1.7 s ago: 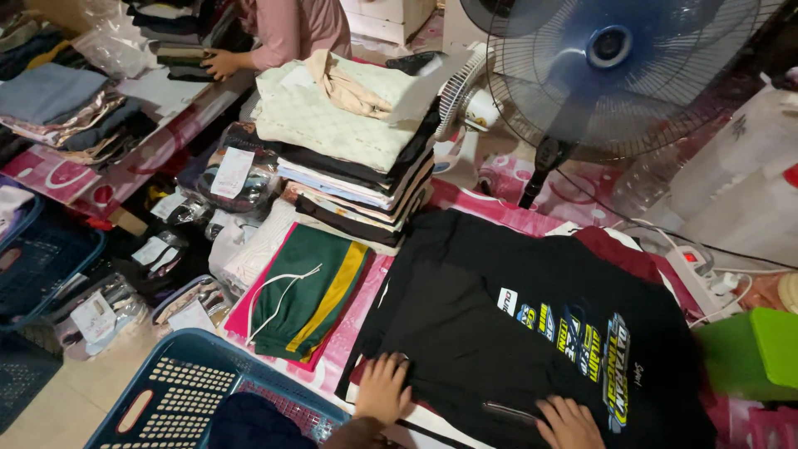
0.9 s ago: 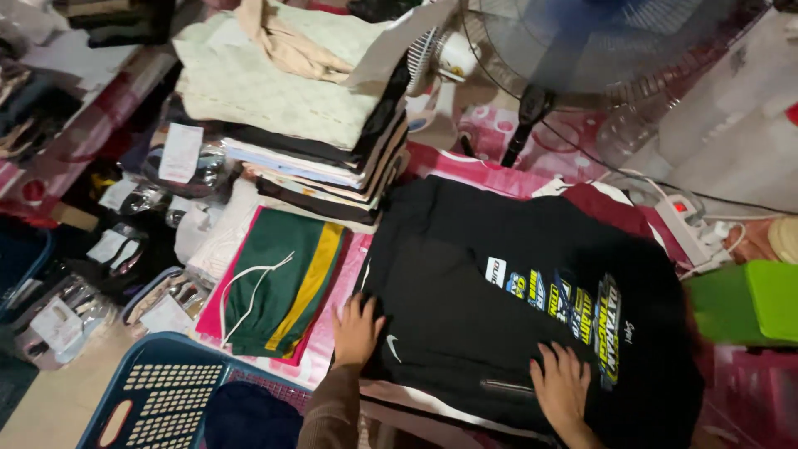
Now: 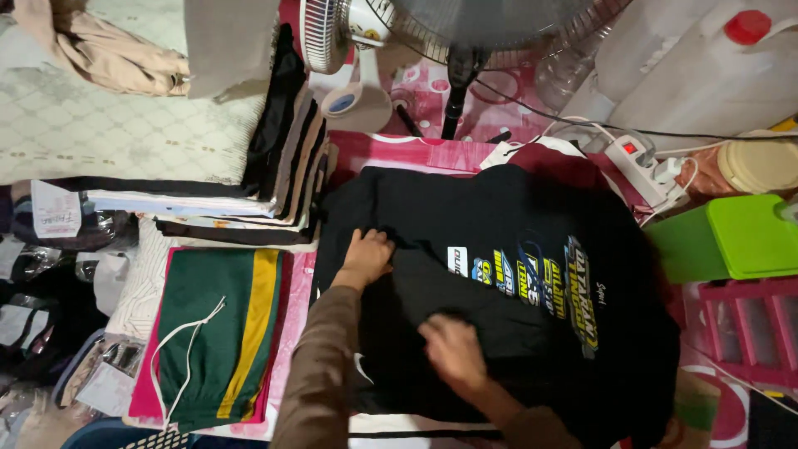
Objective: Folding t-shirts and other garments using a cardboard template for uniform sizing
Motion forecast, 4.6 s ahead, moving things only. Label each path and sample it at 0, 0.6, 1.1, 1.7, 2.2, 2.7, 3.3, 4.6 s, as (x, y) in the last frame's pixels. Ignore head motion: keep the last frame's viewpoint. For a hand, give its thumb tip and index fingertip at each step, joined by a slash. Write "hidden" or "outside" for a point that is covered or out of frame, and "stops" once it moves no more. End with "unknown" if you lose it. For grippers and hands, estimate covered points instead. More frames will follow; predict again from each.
black shorts with zip pocket: (456, 324) (438, 357) (438, 361) (443, 359) (444, 354) (442, 353) (448, 355) (452, 350)
left hand: (387, 264)/(386, 248) (368, 350)/(377, 336) (389, 326)/(379, 301) (367, 338)/(358, 311) (354, 326)/(346, 294) (340, 406)/(341, 400) (360, 335)/(336, 330) (358, 322)/(350, 305)
right hand: (432, 348)/(426, 326) (447, 332)/(433, 311) (422, 348)/(413, 339) (424, 356)/(414, 343) (425, 365)/(404, 348) (531, 412)/(523, 382) (500, 401)/(499, 381) (550, 331)/(558, 310)

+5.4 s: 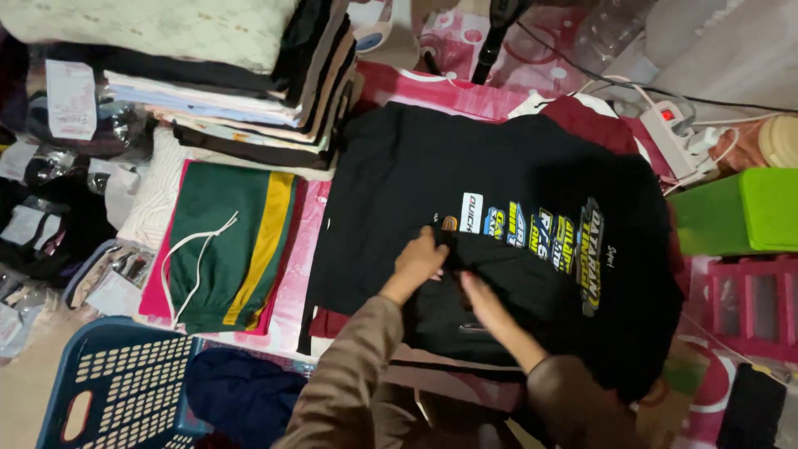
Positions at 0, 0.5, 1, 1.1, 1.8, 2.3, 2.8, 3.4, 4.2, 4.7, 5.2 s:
black shorts with zip pocket: (480, 297) (451, 286) (453, 290) (454, 290) (451, 289) (453, 294) (446, 297) (445, 297) (445, 296) (467, 290) (481, 300)
left hand: (441, 250)/(428, 238) (348, 271)/(329, 266) (349, 292)/(340, 274) (349, 293)/(338, 272) (404, 297)/(412, 277) (434, 280)/(436, 268) (431, 285)/(423, 282) (371, 274)/(350, 251) (371, 272)/(355, 266) (430, 270)/(422, 259) (445, 303)/(443, 274)
right hand: (467, 277)/(458, 277) (392, 345)/(382, 313) (514, 336)/(517, 318) (516, 340)/(520, 320) (493, 328)/(494, 319) (469, 300)/(469, 271) (475, 284)/(473, 262) (469, 293)/(458, 267) (419, 300)/(411, 276) (423, 316)/(428, 288) (423, 325)/(426, 305)

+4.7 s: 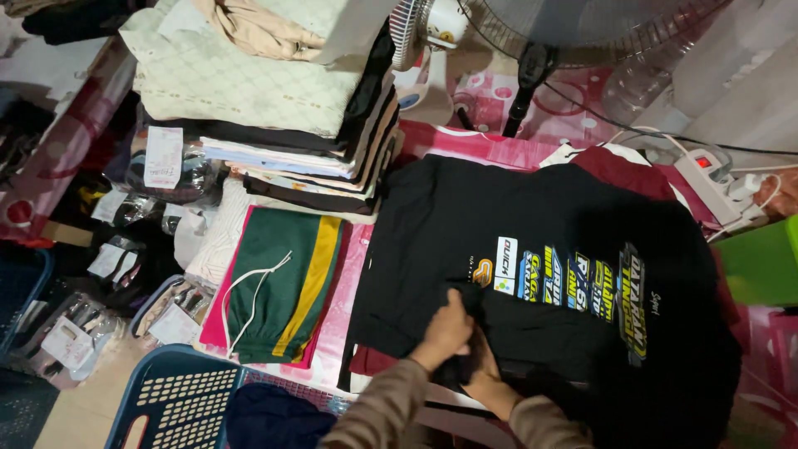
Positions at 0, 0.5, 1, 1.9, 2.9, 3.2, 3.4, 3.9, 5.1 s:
black shorts with zip pocket: (496, 339) (510, 350) (512, 348) (494, 350) (509, 349) (506, 361) (529, 386) (568, 404) (373, 281)
left hand: (460, 317)/(453, 306) (475, 350)/(473, 321) (477, 355)/(476, 323) (440, 333)/(430, 314) (470, 351)/(451, 323) (467, 338)/(451, 307) (491, 361)/(487, 302) (516, 395)/(497, 391) (340, 341)/(353, 319)
right hand: (452, 364)/(457, 336) (452, 374)/(456, 354) (496, 386)/(486, 370) (469, 298)/(475, 293) (475, 320)/(474, 311) (489, 329)/(481, 325) (509, 360)/(507, 362) (546, 359)/(526, 344) (406, 296)/(391, 292)

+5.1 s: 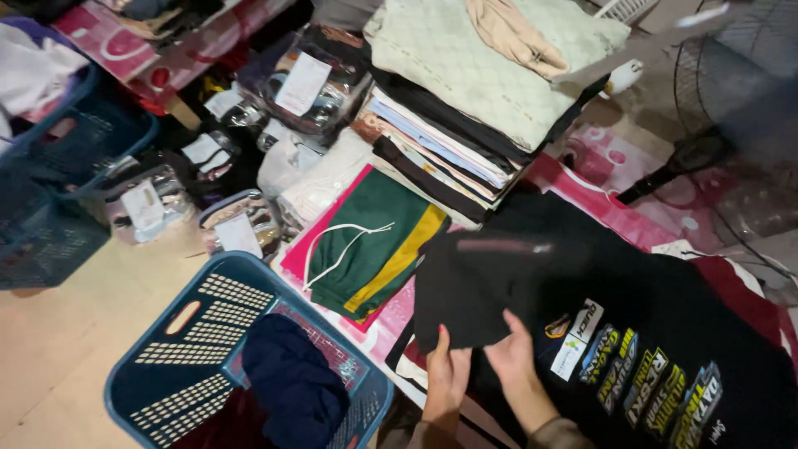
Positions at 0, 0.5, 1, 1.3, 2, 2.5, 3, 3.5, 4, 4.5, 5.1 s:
black shorts with zip pocket: (486, 287) (482, 307) (486, 318) (442, 287) (371, 243) (374, 241) (372, 238) (372, 236) (365, 224) (372, 226) (370, 228)
left hand: (442, 329)/(456, 313) (420, 338)/(416, 334) (434, 320)/(439, 313) (387, 308)/(389, 297) (322, 270)/(322, 270) (322, 266)/(322, 276) (327, 275)/(316, 272) (324, 271)/(315, 266) (314, 244)/(319, 247) (314, 241)/(315, 239) (326, 250)/(322, 247)
right hand: (506, 315)/(490, 303) (536, 318)/(516, 312) (550, 313)/(541, 308) (517, 271)/(508, 264) (441, 201)/(437, 199) (430, 188)/(429, 196) (395, 268)/(403, 268) (379, 280)/(384, 292) (362, 262)/(356, 269) (362, 279)/(372, 284) (376, 280)/(373, 287)

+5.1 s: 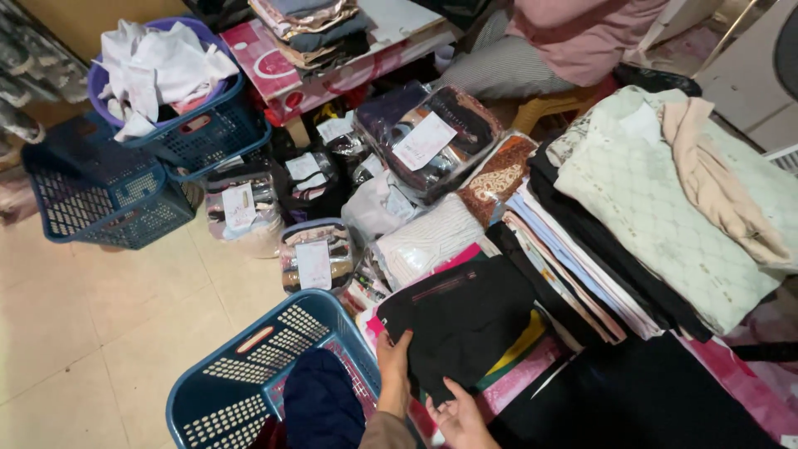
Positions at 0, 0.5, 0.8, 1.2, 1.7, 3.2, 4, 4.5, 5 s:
left hand: (408, 335)/(402, 328) (417, 322)/(415, 304) (402, 335)/(400, 319) (389, 331)/(369, 322) (386, 318)/(379, 316) (392, 310)/(387, 301) (494, 275)/(483, 260) (487, 265)/(477, 253) (507, 286)/(496, 259)
right hand: (450, 381)/(443, 386) (438, 383)/(437, 368) (476, 341)/(468, 330) (473, 363)/(479, 358) (467, 367)/(475, 358) (479, 360)/(478, 359) (530, 298)/(531, 298) (516, 285)/(531, 287) (524, 292)/(533, 292)

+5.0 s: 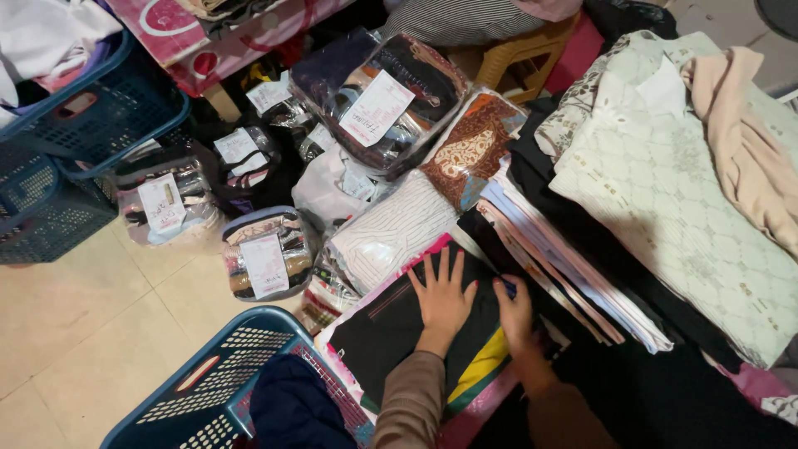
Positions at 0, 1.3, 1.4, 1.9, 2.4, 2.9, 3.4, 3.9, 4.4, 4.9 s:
black shorts with zip pocket: (421, 327) (415, 335) (416, 334) (415, 333) (409, 337) stops
left hand: (476, 285)/(462, 253) (353, 330)/(337, 326) (351, 330)/(339, 329) (350, 333)/(337, 334) (361, 371)/(326, 366) (397, 409)/(364, 390) (372, 390)/(351, 383) (409, 404)/(398, 382) (351, 364)/(323, 355) (342, 353)/(322, 337)
right hand: (495, 280)/(504, 277) (438, 252)/(456, 241) (439, 252)/(456, 241) (443, 252)/(458, 241) (445, 253)/(459, 246) (445, 255)/(458, 246) (446, 256)/(459, 246) (445, 257)/(457, 250) (445, 257)/(459, 248) (444, 260)/(453, 241)

